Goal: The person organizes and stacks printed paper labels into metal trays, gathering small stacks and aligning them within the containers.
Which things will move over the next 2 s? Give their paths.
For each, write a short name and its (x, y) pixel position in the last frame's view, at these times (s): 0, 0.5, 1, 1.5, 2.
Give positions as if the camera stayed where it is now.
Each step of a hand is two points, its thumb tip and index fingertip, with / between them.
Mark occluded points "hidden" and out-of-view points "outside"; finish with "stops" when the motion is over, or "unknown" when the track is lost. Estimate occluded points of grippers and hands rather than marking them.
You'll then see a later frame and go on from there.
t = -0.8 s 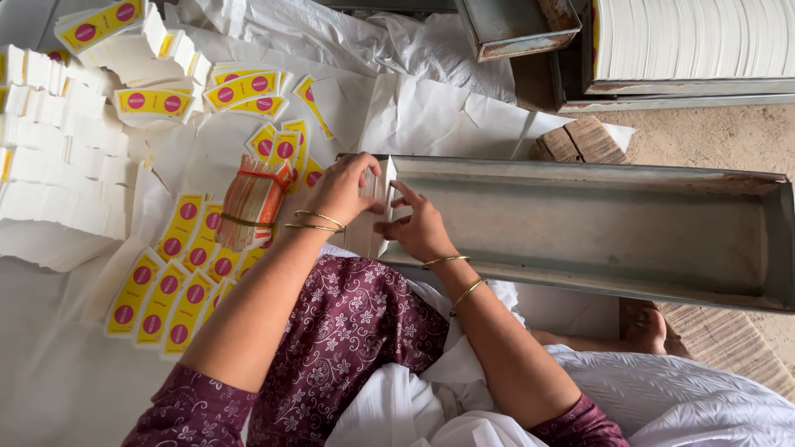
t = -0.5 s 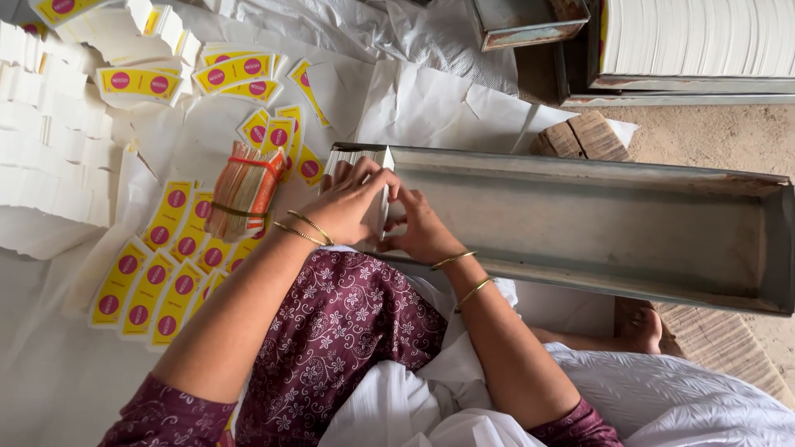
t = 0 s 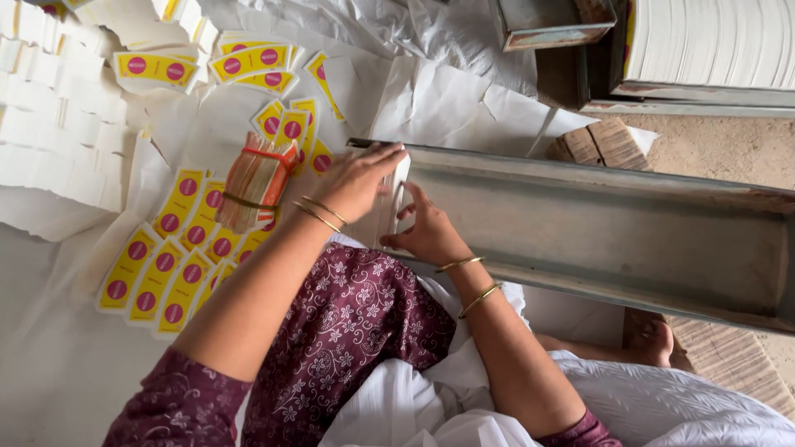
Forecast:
long grey metal tray: (578, 231) (578, 231) (578, 231) (607, 225) (674, 226)
wooden block: (708, 341) (708, 341) (708, 341) (757, 325) outside
stack of white-edged paper labels: (383, 201) (376, 188) (376, 188) (376, 188) (449, 180)
left hand: (394, 186)/(404, 146) (479, 251)/(517, 194) (567, 268)/(605, 258) (568, 267)/(609, 258) (639, 267)/(678, 260)
right hand: (381, 244)/(404, 180) (458, 241)/(445, 212) outside (727, 370)/outside (760, 379)/outside

